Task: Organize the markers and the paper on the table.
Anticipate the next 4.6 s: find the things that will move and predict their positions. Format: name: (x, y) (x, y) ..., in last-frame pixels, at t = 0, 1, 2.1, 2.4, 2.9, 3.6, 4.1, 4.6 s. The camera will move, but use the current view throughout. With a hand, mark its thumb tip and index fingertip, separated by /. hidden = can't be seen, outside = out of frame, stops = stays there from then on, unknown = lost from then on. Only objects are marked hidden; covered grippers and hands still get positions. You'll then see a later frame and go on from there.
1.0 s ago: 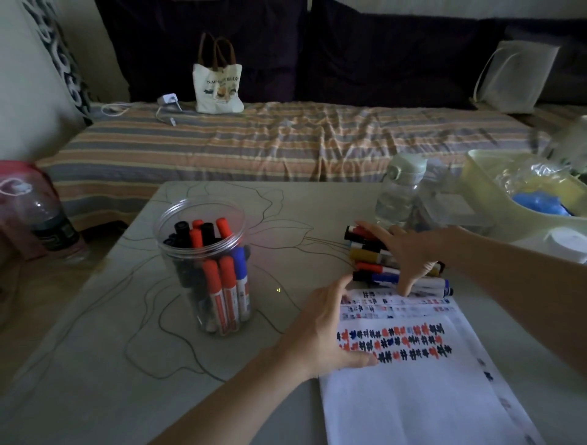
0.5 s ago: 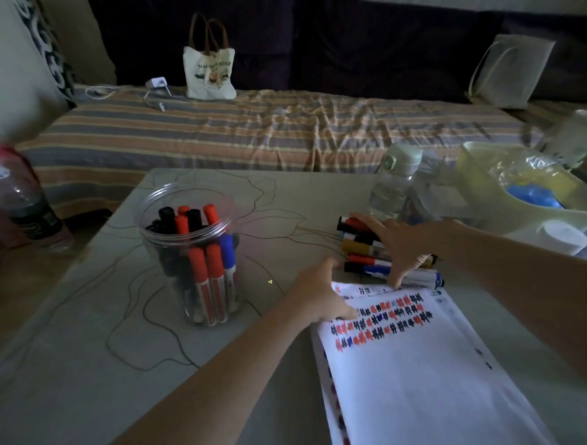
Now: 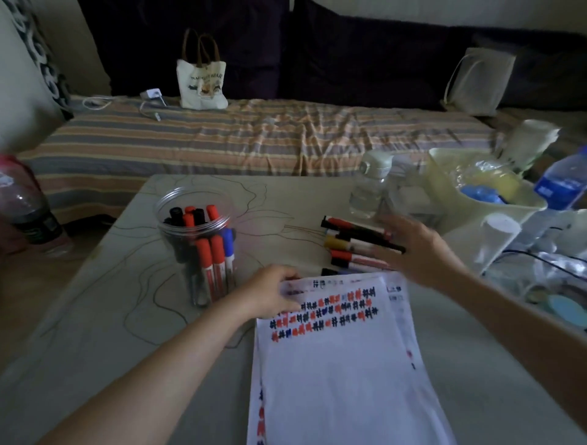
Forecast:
stack of white paper with red and black writing: (344, 372) (349, 327) (323, 313) (288, 365) (294, 383) (318, 377) (329, 391) (331, 358)
bunch of assorted markers: (356, 248) hidden hidden (371, 277) (361, 256) (376, 258) (376, 258) (367, 249)
left hand: (300, 305)/(304, 285) (313, 310)/(284, 289) (267, 306)/(252, 279) (234, 348)/(226, 312) (242, 367)/(238, 343) (300, 312)/(312, 291) (318, 296)/(324, 271) (338, 222)/(320, 212)
right hand: (366, 253)/(374, 213) (391, 297)/(395, 284) (374, 301)/(377, 287) (370, 345)/(361, 321) (360, 292)/(363, 287) (411, 331)/(424, 302) (413, 329)/(423, 304) (385, 240)/(391, 227)

